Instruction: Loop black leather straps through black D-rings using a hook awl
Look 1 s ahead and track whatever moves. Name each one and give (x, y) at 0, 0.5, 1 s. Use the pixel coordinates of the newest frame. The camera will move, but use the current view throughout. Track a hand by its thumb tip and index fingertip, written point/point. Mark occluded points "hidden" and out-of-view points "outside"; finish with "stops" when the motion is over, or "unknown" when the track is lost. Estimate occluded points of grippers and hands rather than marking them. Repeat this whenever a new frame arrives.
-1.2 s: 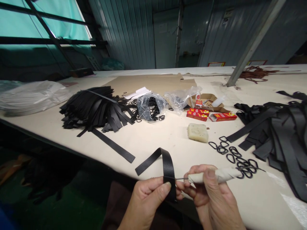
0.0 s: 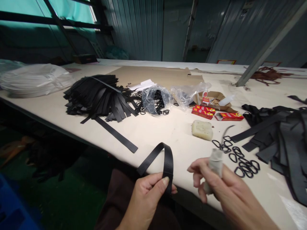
white-handled hook awl: (214, 167) (192, 175) (190, 181)
long black leather strap: (168, 161) (175, 167) (173, 164)
left hand: (169, 177)/(176, 190) (179, 190)/(189, 189) (177, 185)/(185, 193)
right hand: (205, 164)/(196, 171) (178, 174)/(181, 186) (175, 180)/(178, 191)

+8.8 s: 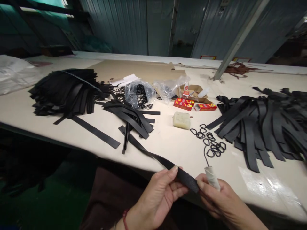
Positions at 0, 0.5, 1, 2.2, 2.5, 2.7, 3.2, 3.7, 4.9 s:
white-handled hook awl: (212, 178) (193, 174) (176, 171) (176, 161) (177, 158) (194, 157) (196, 130) (179, 148) (163, 167)
long black leather strap: (172, 167) (139, 164) (136, 173) (155, 169) (162, 171) (165, 167) (165, 158) (163, 162) (141, 170)
black D-ring: hidden hidden hidden hidden hidden hidden hidden (173, 151) (147, 168)
left hand: (177, 168)/(183, 170) (138, 152)/(140, 149) (141, 176)/(148, 174) (156, 168)/(151, 179) (166, 175)/(167, 189) (169, 166)/(169, 180) (168, 157)/(171, 170) (166, 162)/(168, 175) (147, 170)/(152, 181)

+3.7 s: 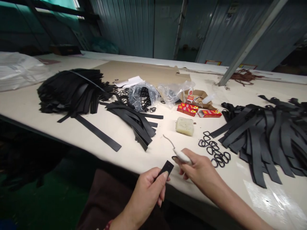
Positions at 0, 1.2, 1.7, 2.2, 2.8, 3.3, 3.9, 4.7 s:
white-handled hook awl: (182, 156) (165, 177) hidden hidden (176, 227) (161, 203) (193, 189) (173, 193)
long black leather strap: (166, 171) (142, 177) (150, 183) (143, 191) (146, 201) (148, 191) (177, 170) (160, 168)
black D-ring: (176, 159) (149, 176) (148, 191) (147, 206) (150, 224) hidden hidden hidden
left hand: (169, 171)/(169, 184) (149, 179)/(153, 191) (142, 185)/(134, 205) (147, 188)/(150, 184) (152, 205)/(156, 183) (153, 215)/(156, 183) (183, 195)/(189, 197) (162, 188)/(170, 184)
right hand: (182, 162)/(181, 166) (152, 176)/(151, 177) unknown

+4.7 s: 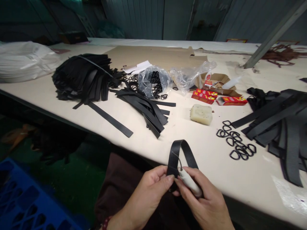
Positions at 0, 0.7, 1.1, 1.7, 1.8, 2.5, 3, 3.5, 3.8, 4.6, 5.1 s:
white-handled hook awl: (189, 181) (190, 176) (187, 176) (176, 204) (174, 212) (179, 211) (190, 174) (183, 171) (182, 172) (167, 162) (260, 108)
long black leather strap: (175, 155) (179, 157) (176, 157) (179, 157) (180, 157) (181, 157) (178, 157) (172, 163) (170, 165) (156, 151) (161, 131)
left hand: (177, 176)/(186, 172) (180, 186)/(187, 174) (178, 180)/(185, 182) (179, 180)/(185, 185) (179, 181)/(187, 183) (179, 180)/(187, 177) (175, 180)/(174, 170) (171, 183)/(180, 186) (170, 186)/(179, 199) (159, 169)/(160, 176) (163, 138)/(168, 139)
right hand: (179, 180)/(178, 174) (179, 176)/(180, 186) (175, 177)/(178, 184) (189, 191)/(176, 185) (187, 188)/(177, 190) (188, 188)/(179, 189) (177, 174)/(178, 184) (170, 175)/(173, 187) (169, 177)/(173, 189) (160, 166)/(162, 171) (257, 102)/(237, 105)

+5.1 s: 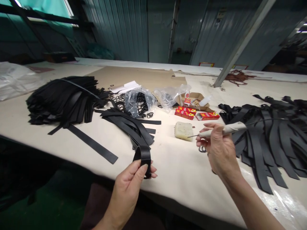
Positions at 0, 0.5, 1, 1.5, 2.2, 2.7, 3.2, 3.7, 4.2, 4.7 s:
white-handled hook awl: (222, 130) (200, 124) (213, 128) (197, 167) (191, 174) (182, 173) (186, 177) (162, 203) (163, 210) (163, 215)
long black leather strap: (145, 157) (149, 153) (144, 155) (158, 171) (159, 173) (151, 189) (141, 203) (146, 218) (148, 219) (151, 219)
left hand: (147, 165)/(152, 164) (150, 162)/(157, 162) (145, 166)/(155, 167) (148, 191)/(164, 181) (155, 196)/(165, 190) (153, 193)/(160, 214) (142, 200)/(150, 217) (145, 214)/outside (148, 223)/outside (150, 226)/outside
right hand: (218, 126)/(206, 127) (191, 122)/(191, 124) (204, 120)/(200, 127) (197, 157)/(190, 162) (192, 163)/(184, 169) (178, 168)/(171, 175) (174, 173)/(176, 186) (149, 206)/(153, 218) (150, 216)/(155, 227) (148, 219)/(156, 228)

